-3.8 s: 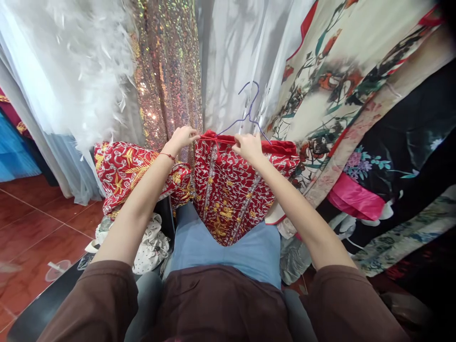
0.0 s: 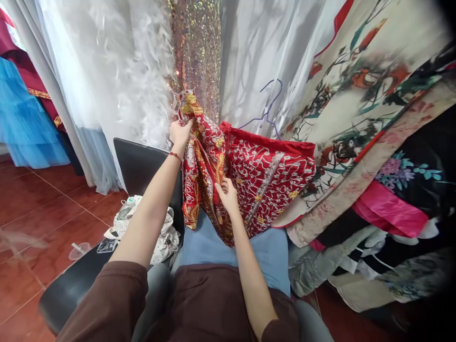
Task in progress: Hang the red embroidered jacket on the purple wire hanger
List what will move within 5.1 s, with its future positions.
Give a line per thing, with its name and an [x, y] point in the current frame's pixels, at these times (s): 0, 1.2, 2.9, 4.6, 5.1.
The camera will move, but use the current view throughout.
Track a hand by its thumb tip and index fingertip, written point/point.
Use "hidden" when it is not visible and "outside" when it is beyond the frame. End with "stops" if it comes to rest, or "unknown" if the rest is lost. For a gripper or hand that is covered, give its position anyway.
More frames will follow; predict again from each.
red and gold embroidered jacket: [203, 166] [199, 158] [202, 166] [201, 151] [196, 165]
red embroidered skirt: [262, 182] [256, 187] [256, 193] stops
left hand: [193, 119]/[189, 125] [182, 125]/[181, 122] [203, 97]/[200, 100] [197, 112]/[196, 114] unknown
right hand: [216, 183]/[218, 180] [227, 144]/[230, 146] [200, 99]/[200, 111] [234, 94]/[237, 95] [233, 125]/[235, 121]

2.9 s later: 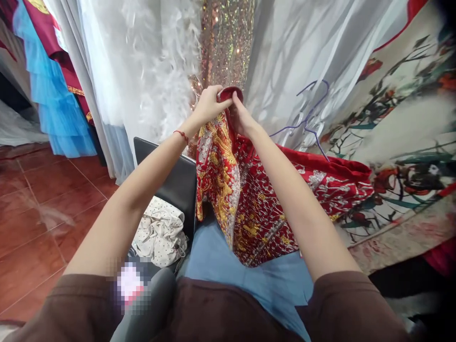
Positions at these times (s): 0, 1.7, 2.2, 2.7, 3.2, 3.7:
red and gold embroidered jacket: [217, 171] [221, 151] [215, 167] [241, 182] stops
left hand: [228, 98]/[223, 101] [218, 114]/[217, 116] unknown
right hand: [224, 100]/[222, 113] [262, 95]/[264, 96] [257, 130]/[260, 126] [281, 128]/[279, 124] [319, 150]/[316, 150] [292, 160]/[290, 161]

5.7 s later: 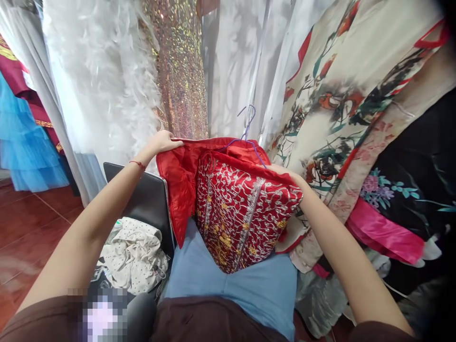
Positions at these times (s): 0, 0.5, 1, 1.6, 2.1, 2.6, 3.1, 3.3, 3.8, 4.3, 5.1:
red and gold embroidered jacket: [184, 176] [198, 171] [205, 165] [237, 161] [251, 154] [239, 164] [242, 187] [241, 188] [239, 186] [239, 191] [241, 186]
left hand: [181, 146]/[173, 146] [184, 126]/[184, 128] [201, 127]/[202, 128] [212, 164]/[206, 166] [202, 138]/[198, 139] [209, 155]/[207, 158] [221, 154]/[216, 157] [213, 152]/[209, 146] [205, 152]/[194, 154] unknown

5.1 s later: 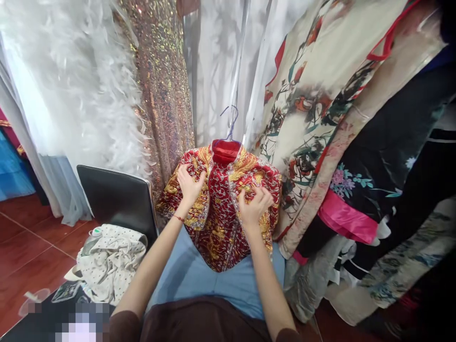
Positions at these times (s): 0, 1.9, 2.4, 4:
right hand: [243, 190]/[252, 186] [226, 235]/[226, 236] [227, 235]/[229, 236] [215, 238]/[218, 239]

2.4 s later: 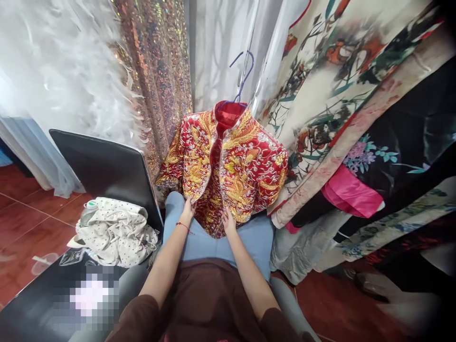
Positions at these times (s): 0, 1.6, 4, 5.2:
left hand: [194, 195]/[193, 195] [211, 202]/[211, 202] [195, 211]/[198, 214] [205, 218]/[206, 219]
right hand: [225, 207]/[227, 208] [214, 210]/[216, 210] [197, 220]/[204, 211] [204, 224]/[207, 231]

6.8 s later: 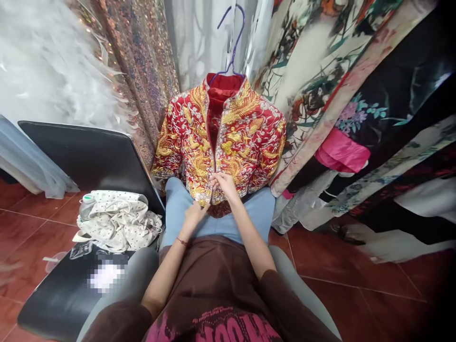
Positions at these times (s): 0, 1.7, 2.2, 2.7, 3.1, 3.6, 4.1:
red and gold embroidered jacket: [221, 141] [220, 141] [222, 131] [224, 146] [225, 149] stops
left hand: [213, 202]/[206, 204] [181, 91]/[179, 99] [171, 78]/[170, 86] [181, 103]/[171, 113] [182, 106]/[171, 117] stops
right hand: [213, 172]/[212, 178] [251, 114]/[259, 106] [273, 100]/[273, 109] [274, 107]/[283, 120] stops

